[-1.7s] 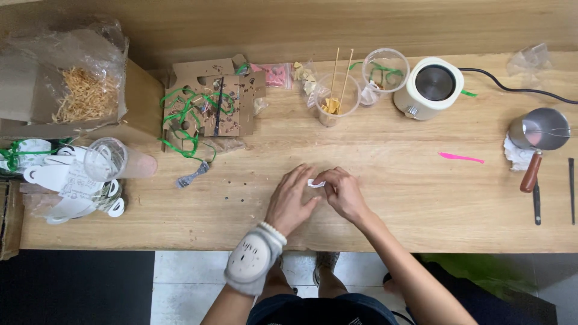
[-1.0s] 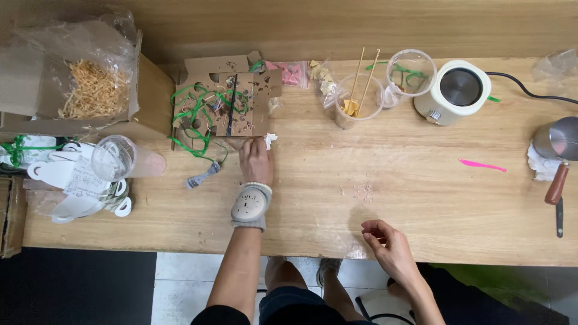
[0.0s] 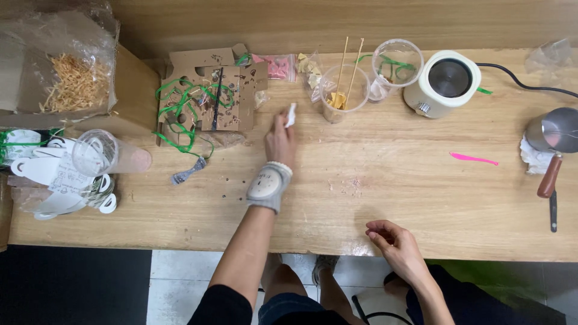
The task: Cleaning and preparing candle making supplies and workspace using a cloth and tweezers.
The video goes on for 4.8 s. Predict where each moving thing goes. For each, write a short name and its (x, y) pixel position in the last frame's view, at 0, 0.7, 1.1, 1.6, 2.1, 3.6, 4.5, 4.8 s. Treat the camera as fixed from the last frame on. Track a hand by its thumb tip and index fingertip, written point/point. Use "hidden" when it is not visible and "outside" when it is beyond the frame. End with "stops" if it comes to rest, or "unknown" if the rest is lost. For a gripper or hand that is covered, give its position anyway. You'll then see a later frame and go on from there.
folded white cloth: (290, 116) (248, 150) (289, 139) (286, 154) (333, 163) (362, 191) (349, 167) (358, 192)
clear cup with used tissue scraps: (393, 70) (393, 70) (393, 70) (406, 61) (429, 244) (355, 273) stops
left hand: (288, 123)/(286, 119) (246, 167)/(243, 147) (292, 155)/(290, 138) (276, 169)/(281, 149) (329, 180)/(336, 163) (349, 184)/(364, 187) (344, 179)/(355, 173) (352, 202)/(363, 197)
right hand: (371, 233)/(368, 227) (328, 107)/(374, 71) (343, 117)/(379, 85) (376, 79)/(434, 62) (402, 246)/(467, 266) (333, 278)/(374, 274) (332, 270)/(371, 272) (335, 271)/(375, 273)

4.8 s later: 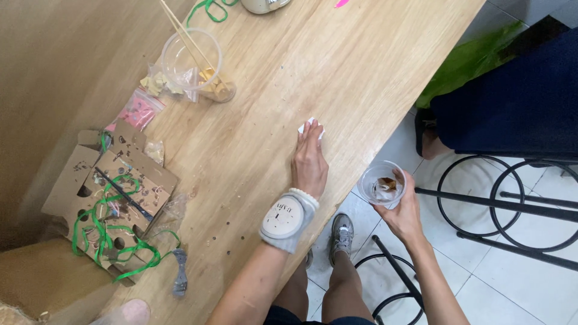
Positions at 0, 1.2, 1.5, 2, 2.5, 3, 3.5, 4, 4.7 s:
folded white cloth: (311, 128) (314, 133) (351, 151) (424, 192) (403, 179) (309, 186) (219, 275) outside (196, 322)
clear cup with used tissue scraps: (382, 184) (384, 181) (385, 183) (391, 178) (404, 188) (406, 134) (371, 75) stops
long tangled green ribbon: (109, 228) (109, 228) (109, 228) (109, 228) (109, 228) (109, 228) (109, 228) (109, 228) (137, 251)
crumpled clear plastic wrapper: (172, 212) (172, 212) (172, 212) (172, 212) (172, 212) (172, 212) (172, 212) (175, 231) (219, 192)
left hand: (316, 141)/(319, 127) (318, 147)/(323, 128) (361, 164)/(361, 148) (414, 195)/(424, 179) (391, 170)/(402, 163) (283, 185)/(291, 173) (202, 279)/(202, 268) outside outside/(181, 317)
right hand: (371, 202)/(397, 168) (374, 199)/(403, 164) (376, 200)/(404, 168) (394, 197)/(423, 171) (389, 208)/(427, 172) (387, 169)/(432, 116) (361, 127)/(409, 78) (179, 257)/(156, 256) (209, 215)/(205, 211)

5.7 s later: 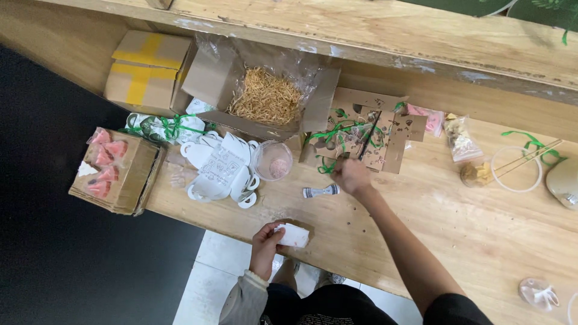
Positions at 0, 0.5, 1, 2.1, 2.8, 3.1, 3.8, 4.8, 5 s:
folded white cloth: (293, 236) (290, 237) (287, 238) (345, 237) (393, 260) (364, 242) hidden (384, 238) (384, 238)
clear cup with pink wax residue: (274, 162) (274, 162) (280, 160) (537, 241) outside outside hidden hidden hidden
long tangled green ribbon: (332, 147) (335, 146) (275, 125) stops
crumpled clear plastic wrapper: (340, 163) (348, 143) (356, 134) stops
small clear plastic piece: (177, 175) (177, 175) (177, 175) (177, 175) (177, 175) (177, 175) (177, 175) (190, 204) (183, 214)
left hand: (282, 230)/(285, 226) (278, 232)/(280, 227) (276, 233)/(280, 228) (347, 231)/(349, 227) (402, 260)/(409, 260) (367, 248)/(373, 241) (353, 275)/(354, 270) (199, 210)/(188, 216) (189, 220)/(186, 220)
right hand: (335, 175)/(338, 176) (351, 141)/(353, 140) (273, 179)/(296, 150) (525, 246)/(577, 261) outside outside (360, 275)/(360, 269) (241, 285)/(244, 269) (247, 289)/(251, 273)

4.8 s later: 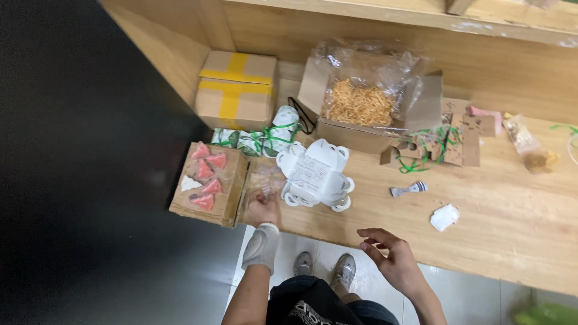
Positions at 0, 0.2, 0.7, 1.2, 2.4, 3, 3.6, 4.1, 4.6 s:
clear cup with yellow wax and sticks: (555, 158) (555, 158) (555, 158) (555, 158) (571, 157) outside outside outside outside
short green ribbon: (567, 131) (567, 131) (567, 131) (567, 131) outside outside outside stops
small clear plastic piece: (263, 191) (262, 199) (486, 260) (554, 237) outside outside outside outside outside
left hand: (276, 195)/(265, 201) (273, 203)/(269, 203) (445, 263)/(448, 259) (510, 203)/(492, 173) (564, 180)/(545, 141) outside/(562, 139) outside outside outside
right hand: (364, 245)/(361, 233) (371, 247)/(368, 236) (462, 267)/(463, 247) (532, 238)/(528, 241) outside outside outside outside outside

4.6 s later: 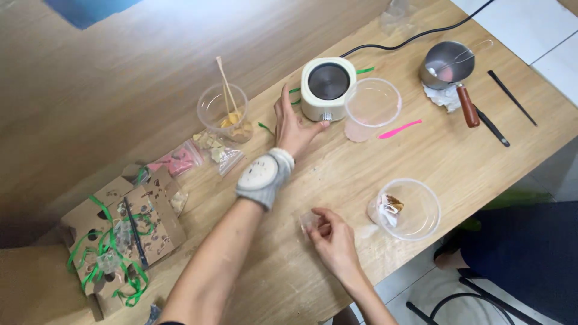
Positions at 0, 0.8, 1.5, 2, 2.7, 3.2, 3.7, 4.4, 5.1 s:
clear cup with used tissue scraps: (404, 209) (404, 209) (404, 209) (427, 191) (458, 142) stops
clear cup with pink wax residue: (370, 109) (359, 113) (394, 97) stops
short green ribbon: (266, 128) (266, 128) (266, 128) (266, 128) (266, 128) (275, 155) (239, 166) (288, 105) (288, 105)
small clear plastic piece: (311, 225) (313, 223) (330, 213) (341, 186) (356, 150) (305, 161) (300, 193) (330, 170) (312, 227)
left hand: (325, 122)/(284, 82) (369, 142)/(347, 92) (346, 170)/(333, 175) (422, 219)/(439, 154) (328, 163)/(323, 165) (269, 170)/(266, 170) (235, 175)/(234, 176) (245, 195)/(242, 183) (183, 303)/(189, 313)
right hand: (312, 228)/(315, 210) (312, 230)/(316, 212) (328, 211)/(331, 196) (341, 208)/(337, 192) (355, 154)/(354, 139) (312, 160)/(299, 153) (306, 190)/(300, 189) (334, 169)/(324, 164) (314, 227)/(310, 215)

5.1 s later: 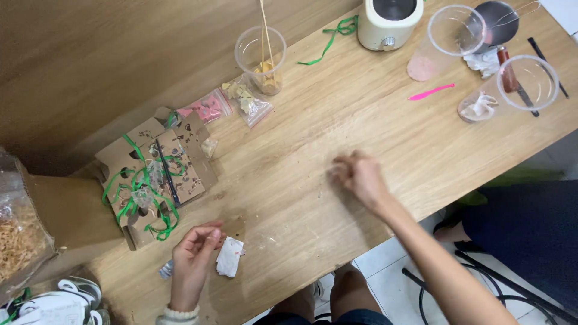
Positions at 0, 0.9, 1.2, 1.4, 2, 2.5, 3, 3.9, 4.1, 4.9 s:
folded white cloth: (229, 256) (229, 256) (229, 256) (229, 256) (229, 256) (229, 256) (229, 256) (230, 268) (224, 277) (253, 285)
small clear plastic piece: (339, 173) (331, 197) (484, 158) (392, 174) (406, 181) (324, 87) (291, 104) (302, 201) (330, 110) (312, 215)
left hand: (214, 231)/(220, 241) (299, 248)/(297, 239) (314, 239)/(311, 231) (333, 231)/(331, 224) (317, 235)/(318, 253) (252, 310)/(252, 301) (239, 302)/(217, 297) (232, 276)/(216, 264) (227, 282)/(216, 273) (244, 279)/(233, 269)
right hand: (340, 173)/(337, 162) (346, 193)/(342, 182) (460, 158)/(468, 148) (388, 173)/(390, 166) (402, 178)/(403, 169) (318, 90)/(317, 80) (282, 106)/(282, 98) (298, 203)/(291, 199) (327, 111)/(327, 101) (314, 218)/(305, 211)

